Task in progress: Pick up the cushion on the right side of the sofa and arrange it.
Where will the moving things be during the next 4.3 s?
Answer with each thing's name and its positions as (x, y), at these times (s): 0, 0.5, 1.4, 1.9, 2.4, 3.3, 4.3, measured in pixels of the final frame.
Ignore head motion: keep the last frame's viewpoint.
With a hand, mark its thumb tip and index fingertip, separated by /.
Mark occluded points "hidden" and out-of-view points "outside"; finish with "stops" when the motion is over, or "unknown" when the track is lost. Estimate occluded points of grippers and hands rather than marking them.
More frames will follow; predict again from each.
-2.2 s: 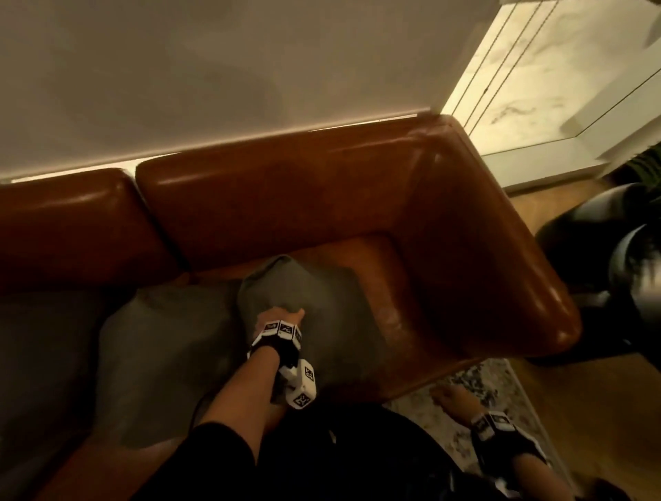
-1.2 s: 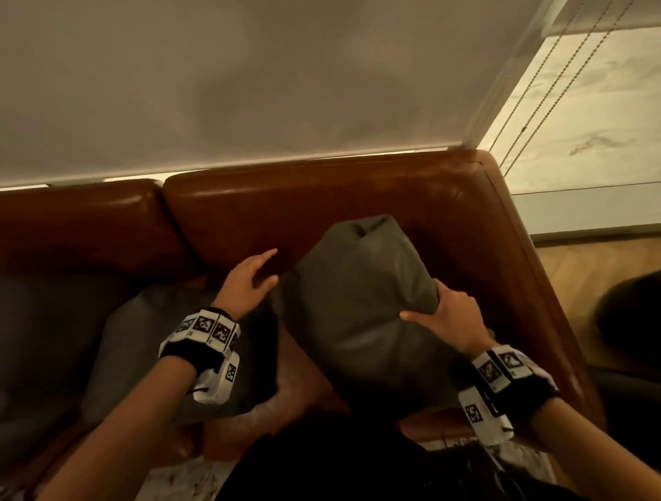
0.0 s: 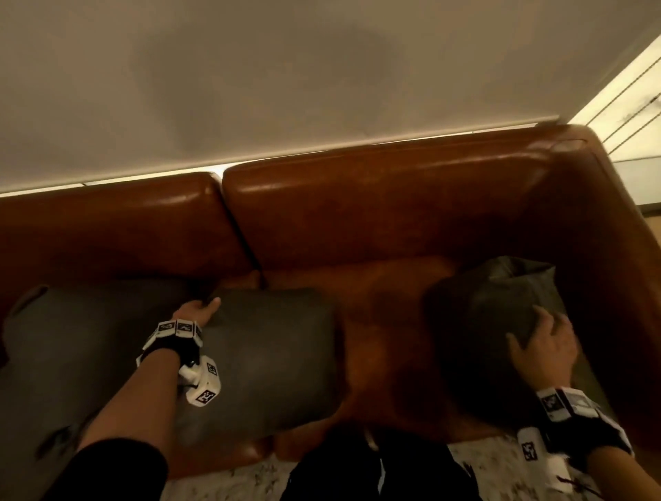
grey cushion: (501, 339) (533, 318) stops
grey cushion: (258, 362) (279, 368) (369, 277) (361, 279) (357, 279) (350, 280) (350, 280)
grey cushion: (83, 362) (83, 362) (83, 362) (83, 362) (83, 362) hidden (149, 378)
left hand: (220, 300)/(201, 306) (254, 307)/(248, 306) (325, 283)/(301, 276) (317, 295)/(304, 286) unknown
right hand: (508, 338)/(540, 312) (374, 314)/(375, 297) (439, 266)/(444, 257) (441, 259)/(438, 256) unknown

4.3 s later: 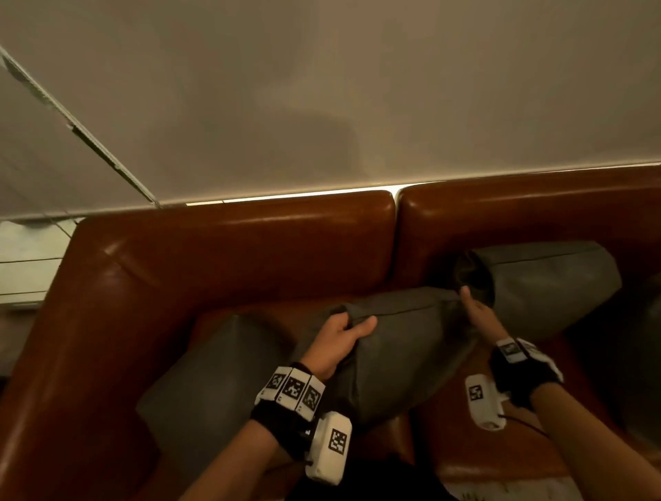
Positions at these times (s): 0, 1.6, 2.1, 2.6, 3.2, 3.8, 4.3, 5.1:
grey cushion: (398, 351) (332, 303) (347, 281) stops
grey cushion with zipper: (212, 393) (212, 393) (212, 393) (206, 427) (214, 452) (140, 426) (143, 384) (154, 386)
left hand: (374, 321)/(381, 322) (207, 337)/(210, 339) unknown
right hand: (456, 292)/(459, 301) (366, 279)/(374, 250) (197, 318)/(203, 304) (206, 366)/(216, 352) (225, 395)/(237, 383) (148, 339)/(159, 336) (162, 322)/(168, 307) (172, 312)/(181, 313)

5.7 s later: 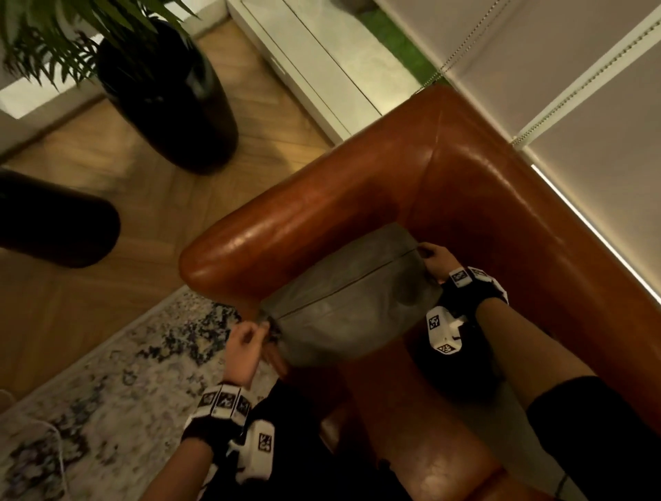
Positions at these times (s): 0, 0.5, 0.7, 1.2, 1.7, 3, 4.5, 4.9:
grey cushion with zipper: (351, 296) (351, 302) (375, 303) (375, 315) (362, 327) (348, 340) (395, 325) (385, 337)
left hand: (264, 323)/(261, 341) (222, 319)/(245, 319) (241, 281)/(252, 288) (298, 305)/(289, 305) (255, 296)/(251, 325) (363, 268)/(359, 295) (281, 292)/(300, 289) (285, 311)/(303, 316)
right hand: (406, 258)/(409, 248) (452, 250)/(436, 255) (417, 251)/(394, 263) (391, 278)/(394, 262) (461, 266)/(459, 270) (342, 349)/(366, 295) (493, 264)/(495, 284) (475, 293)/(483, 305)

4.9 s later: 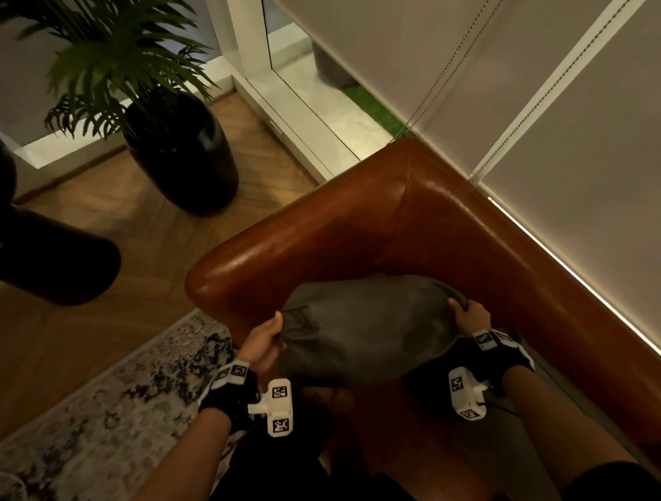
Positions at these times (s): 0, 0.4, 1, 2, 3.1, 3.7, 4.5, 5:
grey cushion with zipper: (370, 329) (358, 338) (324, 335) (349, 294) (356, 280) (351, 287) (349, 302) (343, 305)
left hand: (283, 314)/(298, 319) (277, 299)/(278, 314) (202, 318)/(209, 326) (274, 303)/(256, 306) (334, 304)/(316, 250) (347, 297)/(318, 270) (335, 316)/(313, 292) (264, 319)/(266, 331)
right hand: (448, 299)/(457, 312) (442, 316)/(451, 333) (413, 255)/(427, 281) (368, 334)/(357, 293) (369, 342)/(343, 334) (395, 277)/(402, 271) (384, 292)/(364, 262) (405, 240)/(407, 249)

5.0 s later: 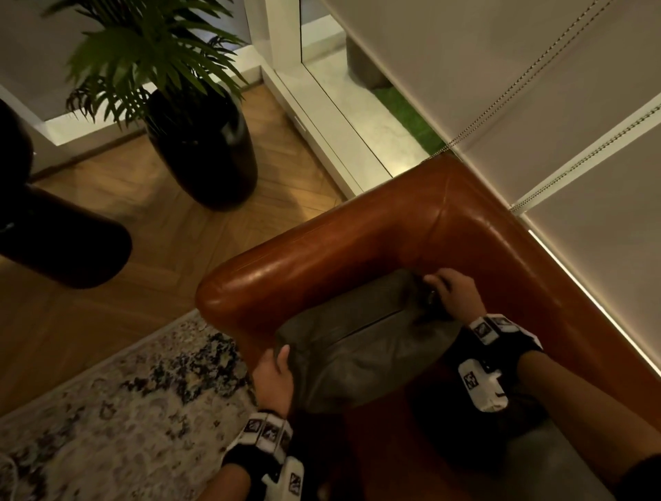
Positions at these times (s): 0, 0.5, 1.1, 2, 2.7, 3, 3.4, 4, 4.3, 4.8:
grey cushion with zipper: (364, 341) (370, 340) (368, 324) (368, 336) (375, 334) (373, 336) (369, 333) stops
left hand: (277, 348)/(278, 359) (284, 344)/(261, 331) (254, 330)/(262, 343) (292, 332)/(289, 347) (283, 332)/(286, 342) (279, 359)/(275, 381) (274, 347)/(263, 356) (386, 353)/(389, 324) (239, 372)/(222, 356) (271, 371)/(278, 377)
right hand: (438, 276)/(439, 285) (458, 284)/(465, 277) (472, 246)/(468, 255) (442, 263)/(447, 253) (464, 271)/(470, 291) (459, 279)/(463, 291) (460, 276)/(466, 286) (461, 282)/(469, 292) (453, 277)/(462, 286) (472, 296)/(475, 302)

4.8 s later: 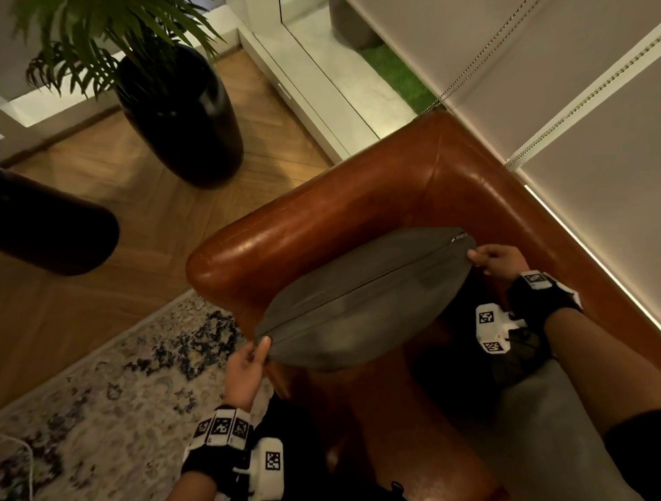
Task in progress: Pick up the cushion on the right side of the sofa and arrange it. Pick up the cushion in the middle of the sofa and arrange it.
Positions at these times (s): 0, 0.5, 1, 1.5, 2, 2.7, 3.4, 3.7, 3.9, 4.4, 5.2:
grey cushion: (537, 424) (537, 424) (537, 424) (537, 424) (537, 424) (537, 424) (573, 442) (575, 484) (495, 483) outside outside
left hand: (268, 338)/(276, 344) (261, 342)/(270, 334) (253, 326)/(263, 328) (263, 317)/(272, 323) (272, 321)/(284, 333) (292, 304)/(291, 288) (539, 382)/(519, 361) (508, 381)/(523, 380) (457, 424)/(461, 402) (460, 432)/(469, 432) (482, 401)/(466, 395)
right hand: (468, 253)/(470, 260) (469, 248)/(465, 257) (473, 227)/(478, 236) (447, 238)/(459, 258) (448, 208)/(451, 217) (470, 231)/(484, 221) outside outside outside outside outside

